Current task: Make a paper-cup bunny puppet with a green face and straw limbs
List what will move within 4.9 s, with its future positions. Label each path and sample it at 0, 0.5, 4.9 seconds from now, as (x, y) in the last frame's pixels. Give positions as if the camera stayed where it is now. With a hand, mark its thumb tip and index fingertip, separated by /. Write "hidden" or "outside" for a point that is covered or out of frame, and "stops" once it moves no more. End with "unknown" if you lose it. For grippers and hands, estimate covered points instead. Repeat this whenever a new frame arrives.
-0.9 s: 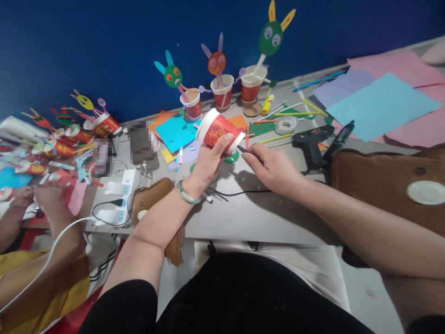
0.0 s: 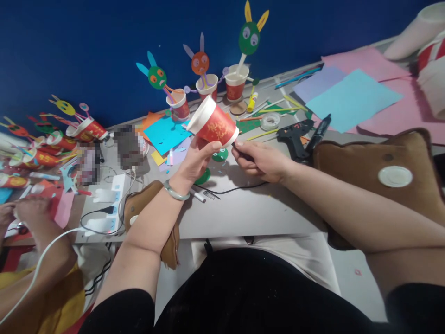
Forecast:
red paper cup: (213, 124) (200, 125) (199, 128)
small purple-handled scissors: (243, 153) (235, 154) (187, 284)
left hand: (225, 137)/(216, 124) (217, 133)/(215, 130) (192, 116)/(204, 124)
right hand: (229, 143)/(235, 157) (217, 143)/(225, 156) (183, 300)/(202, 292)

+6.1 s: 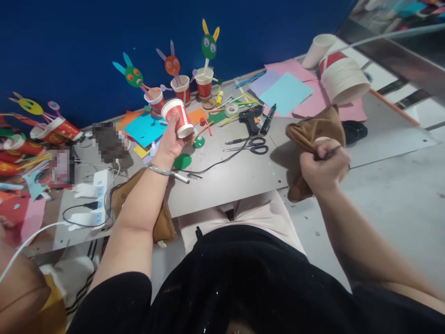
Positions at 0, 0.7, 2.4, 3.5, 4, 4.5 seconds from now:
small purple-handled scissors: (328, 153) (253, 176) hidden (353, 126) (273, 160) (256, 77)
brown hot-water pouch: (314, 148) (288, 167) (272, 153) (304, 159) (305, 161) (293, 157)
left hand: (174, 107)/(183, 114) (184, 109)/(188, 120) (181, 109)/(185, 119) stops
right hand: (302, 154)/(317, 155) (253, 175)/(256, 174) unknown

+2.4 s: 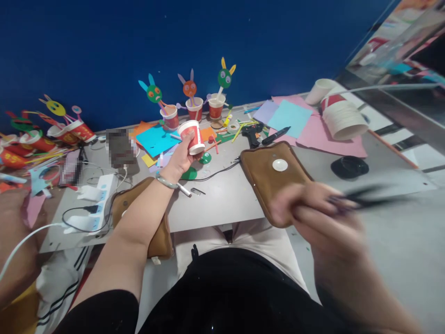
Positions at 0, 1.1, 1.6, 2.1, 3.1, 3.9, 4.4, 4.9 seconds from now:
red paper cup: (191, 137) (191, 138) (190, 139) (191, 138) (216, 138) (219, 132) stops
small purple-handled scissors: hidden (355, 163) (277, 185) (267, 108) (229, 140) (232, 137) stops
brown hot-water pouch: (277, 178) (308, 189) (310, 190) (300, 187) stops
brown hot-water pouch: (139, 218) (139, 218) (139, 218) (139, 218) (139, 218) (145, 216) (148, 226) (105, 217)
left hand: (194, 127)/(196, 136) (190, 125)/(195, 136) (192, 127)/(194, 138) (193, 127)/(197, 137) (202, 136)/(206, 136) (128, 231)/(108, 237) (127, 224)/(128, 228) (101, 209)/(88, 220)

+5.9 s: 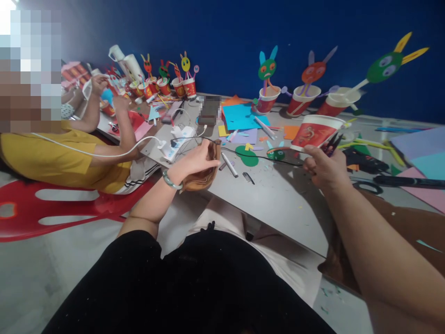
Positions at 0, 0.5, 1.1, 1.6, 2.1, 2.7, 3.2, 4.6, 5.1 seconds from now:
red paper cup: (317, 134) (315, 134) (313, 135) (312, 135) (311, 136) (309, 135) (328, 129) (288, 128) (289, 131)
small purple-handled scissors: (332, 145) (331, 144) (329, 145) (329, 144) (327, 145) (325, 145) (343, 142) (299, 148) (299, 147)
left hand: (216, 162)/(210, 153) (218, 137)/(211, 143) (217, 129)/(217, 136) (201, 151)/(201, 142) (191, 149)/(191, 153) (209, 165)/(203, 147) (284, 103)/(284, 110) (289, 111)/(299, 126) (292, 113)/(300, 127)
right hand: (296, 146)/(317, 149) (296, 146)/(316, 150) (295, 146)/(313, 151) (293, 147)/(313, 150) (293, 147)/(312, 151) (291, 147)/(310, 152) (309, 139)/(324, 147) (298, 145)/(293, 161) (297, 142)/(297, 163)

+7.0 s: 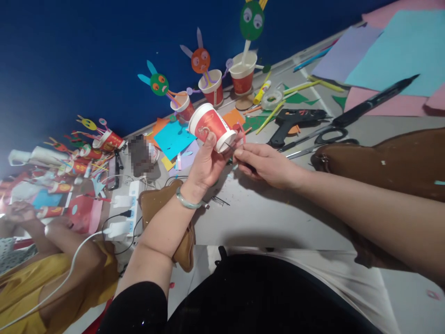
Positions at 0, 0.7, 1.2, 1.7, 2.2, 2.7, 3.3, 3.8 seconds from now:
small purple-handled scissors: (241, 161) (240, 156) (248, 160) (239, 153) (246, 162) (241, 156) (245, 163) (241, 172)
left hand: (213, 124)/(228, 129) (218, 130)/(227, 133) (217, 124)/(229, 128) (215, 127)/(228, 131) (217, 129)/(230, 137) (216, 125)/(230, 131) (212, 126)/(228, 135) (196, 122)/(219, 125)
right hand: (227, 149)/(240, 163) (230, 150)/(243, 161) (232, 149)/(237, 158) (234, 156)/(235, 157) (232, 150)/(235, 161) (232, 158)/(242, 163) (230, 152)/(235, 164) (223, 164)/(234, 176)

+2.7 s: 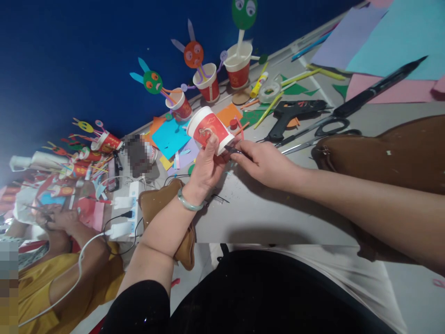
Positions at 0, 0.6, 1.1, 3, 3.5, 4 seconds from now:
red paper cup: (210, 130) (206, 128) (202, 130) (235, 137) (232, 140) (218, 141)
small purple-handled scissors: (238, 152) (242, 159) (239, 170) hidden (260, 136) (260, 135)
left hand: (211, 121)/(226, 127) (207, 123)/(225, 132) (191, 119)/(215, 122) (247, 158)/(235, 137) (239, 158)/(228, 124) (210, 133)/(216, 130)
right hand: (229, 155)/(240, 160) (227, 149)/(232, 161) (219, 162)/(232, 173) unknown

